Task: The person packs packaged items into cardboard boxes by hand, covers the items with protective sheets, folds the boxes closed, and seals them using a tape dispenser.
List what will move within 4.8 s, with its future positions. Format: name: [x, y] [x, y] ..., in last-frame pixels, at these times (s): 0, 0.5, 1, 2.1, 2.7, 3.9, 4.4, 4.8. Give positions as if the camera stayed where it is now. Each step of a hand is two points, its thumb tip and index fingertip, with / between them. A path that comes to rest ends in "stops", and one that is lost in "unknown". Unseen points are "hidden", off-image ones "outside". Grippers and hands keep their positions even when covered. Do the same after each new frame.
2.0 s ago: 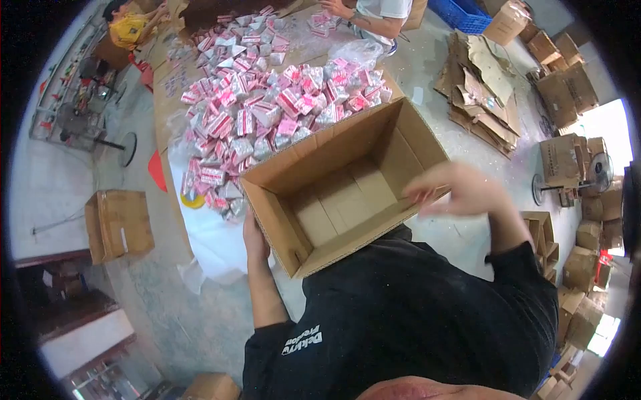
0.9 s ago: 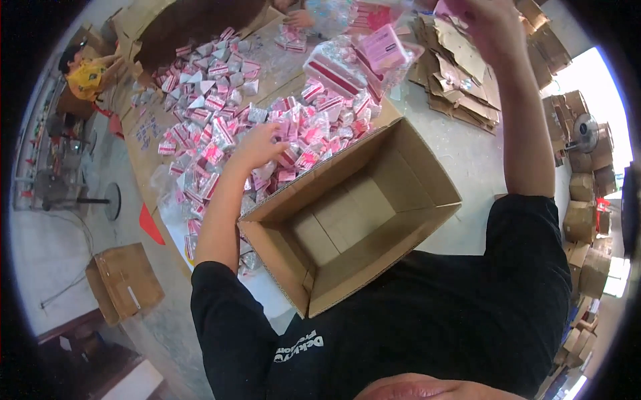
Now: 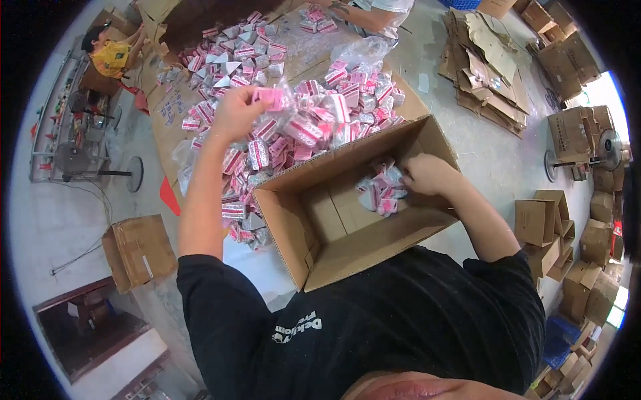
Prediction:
clear bag of pink cake-shaped items: [306, 115] [256, 124] [323, 218] [312, 201] stops
clear bag of pink cake-shaped items: hidden hidden hidden [209, 105] [344, 209] [335, 213] stops
clear bag of pink cake-shaped items: hidden hidden hidden hidden [312, 135] hidden [387, 190] [385, 194]
left hand: [269, 106]/[270, 100] [59, 83]/[83, 48] [298, 221]/[292, 220] [167, 100]/[175, 97] [329, 216]/[322, 212] [327, 198]/[321, 193] [275, 153]/[276, 148] [275, 145]/[245, 138]
right hand: [406, 180]/[412, 175] [404, 172]/[410, 167] [404, 177]/[410, 171] [399, 169]/[402, 165] [315, 137]/[316, 124] unknown

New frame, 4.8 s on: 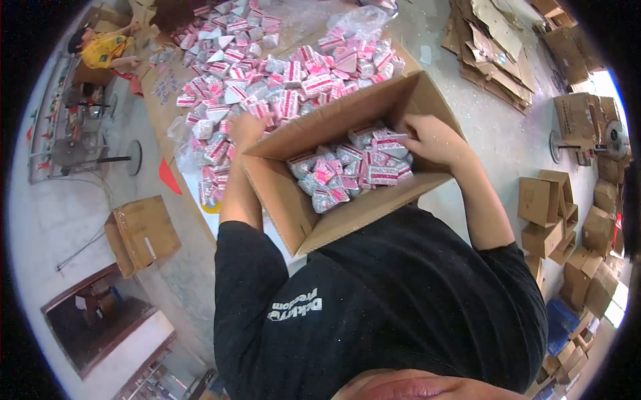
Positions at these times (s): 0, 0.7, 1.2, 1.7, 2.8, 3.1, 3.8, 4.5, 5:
white protective sheet: [272, 240] [272, 240] [272, 240] [254, 246] [227, 265] [178, 372] [302, 271] [252, 245] [316, 105]
yellow tape roll: [210, 205] [210, 205] [210, 205] [210, 205] [210, 205] [208, 231] [212, 240] [219, 217] [219, 217]
left hand: [271, 115]/[240, 110] [221, 181]/[201, 185] [271, 232]/[257, 234] [284, 244]/[266, 232] [257, 255]/[252, 246] [249, 244]/[241, 236] [242, 282]/[220, 255] [169, 251]/[190, 213] [168, 109]/[196, 78]
right hand: [401, 139]/[409, 130] [411, 142]/[419, 136] [411, 119]/[415, 119] [346, 295]/[335, 288] [223, 335]/[222, 333] [202, 373]/[199, 369] [504, 371]/[484, 370] [408, 298]/[418, 260] [418, 105]/[400, 98]

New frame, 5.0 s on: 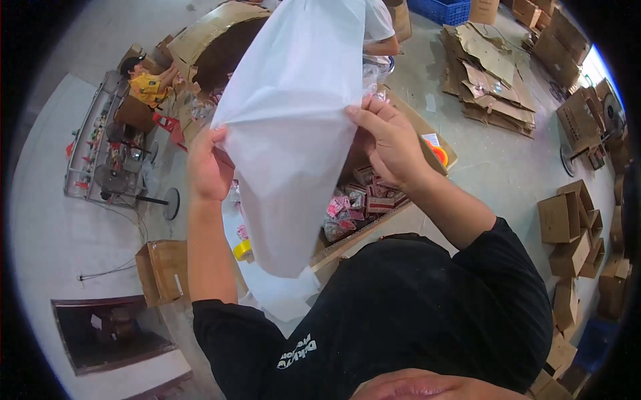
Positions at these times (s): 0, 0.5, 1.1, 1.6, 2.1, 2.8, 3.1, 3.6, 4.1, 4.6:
white protective sheet: [290, 120] [290, 86] [295, 44] [320, 32] [328, 27] [344, 46] [349, 70] [355, 79] [347, 161] [361, 182]
left hand: [214, 126]/[231, 113] [189, 52]/[201, 43] [235, 7]/outside [268, 64]/[270, 53] [279, 33]/[270, 26] [233, 72]/[201, 65] [276, 128]/[283, 134] [284, 128]/[284, 130] [296, 199]/[279, 181] [324, 183]/[313, 160]
right hand: [348, 109]/[340, 110] [372, 7]/[377, 27] outside outside outside outside [386, 13]/[380, 14] [422, 30]/[416, 30] [409, 127]/[402, 114] [400, 154]/[393, 127]

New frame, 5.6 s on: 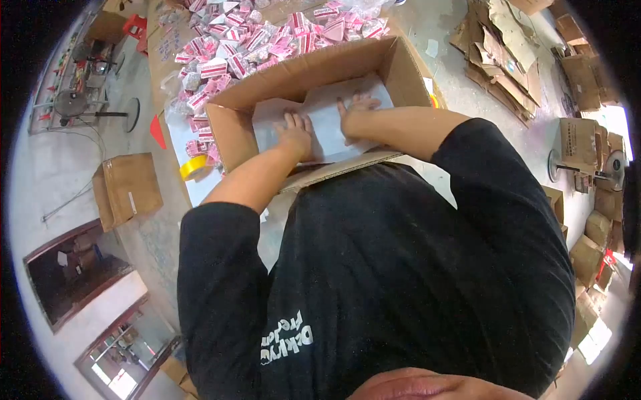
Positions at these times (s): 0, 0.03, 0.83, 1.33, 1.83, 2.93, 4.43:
clear bag of pink cake-shaped items: hidden hidden hidden [282, 62] [280, 39] [285, 133] [294, 139]
clear bag of pink cake-shaped items: hidden hidden hidden hidden hidden [225, 72] [369, 113]
left hand: [306, 141]/[304, 116] [305, 145]/[305, 117] [314, 164]/[302, 119] [294, 118]/[280, 90] [202, 98]/[204, 93] [226, 69]/[216, 59] [203, 68]/[202, 63]
right hand: [347, 144]/[340, 99] [349, 145]/[343, 100] [354, 154]/[345, 108] [272, 54]/[283, 45] outside [272, 125]/[283, 116] [411, 70]/[431, 60]

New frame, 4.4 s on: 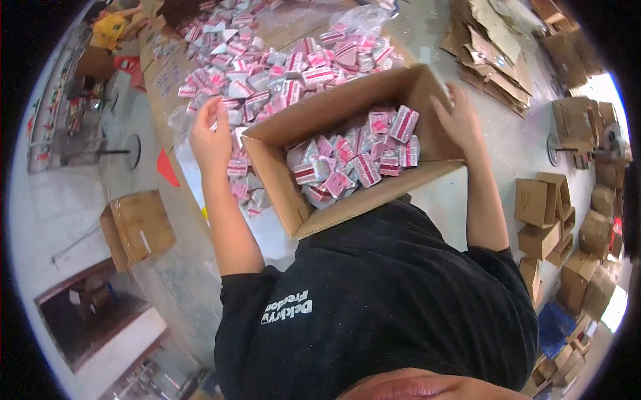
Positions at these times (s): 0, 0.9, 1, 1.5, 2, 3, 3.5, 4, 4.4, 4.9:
open brown cardboard box: [354, 150] [357, 146] [352, 147] [354, 145] [367, 143] [352, 147] stops
clear bag of pink cake-shaped items: [243, 180] [242, 176] [232, 178] [153, 143] [230, 144] [312, 141] [337, 122] stops
clear bag of pink cake-shaped items: hidden hidden hidden hidden [368, 52] [352, 53] [349, 10] [374, 77] [387, 130] [381, 145]
left hand: [225, 106]/[222, 100] [239, 156]/[226, 161] [214, 159]/[206, 166] [69, 176]/[72, 145] [127, 170]/[151, 127] [296, 161]/[287, 152] [291, 159]/[289, 156] [285, 163]/[282, 156] [277, 164]/[265, 148] [289, 160]/[279, 144]
right hand: [435, 97]/[450, 84] [428, 96]/[437, 86] [423, 93]/[431, 83] [422, 91]/[432, 81] [424, 98]/[434, 89] [342, 44]/[358, 45] unknown

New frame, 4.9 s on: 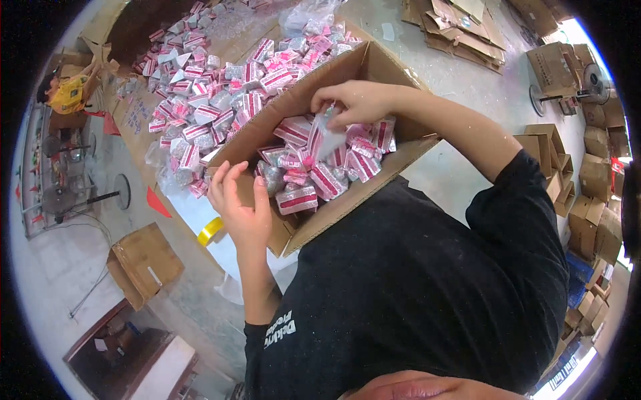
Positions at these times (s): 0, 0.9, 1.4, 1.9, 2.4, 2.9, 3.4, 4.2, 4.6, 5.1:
open brown cardboard box: [322, 150] [320, 150] [314, 135] [309, 143] [310, 141] [325, 148] [326, 144] [320, 141] [314, 140] [326, 155]
clear bag of pink cake-shaped items: [351, 140] [323, 119] [323, 119] [323, 119] [323, 119] [351, 128] [354, 128] [332, 118] [332, 118] hidden
left hand: [258, 179]/[245, 165] [319, 162]/[267, 149] [324, 181]/[295, 150] [371, 152]/[342, 113] [365, 172]/[352, 140] [361, 172]/[359, 158] [343, 172]/[344, 172] [322, 166]/[275, 132] [304, 185]/[253, 172] [274, 195]/[259, 192]
right hand: [339, 129]/[313, 105] [335, 166]/[350, 116] [305, 86]/[331, 94] [260, 60]/[282, 50] [297, 102]/[303, 92] [365, 160]/[377, 159] [390, 120]/[393, 104] [352, 82]/[360, 60] [309, 60]/[318, 42] [357, 136]/[352, 106]

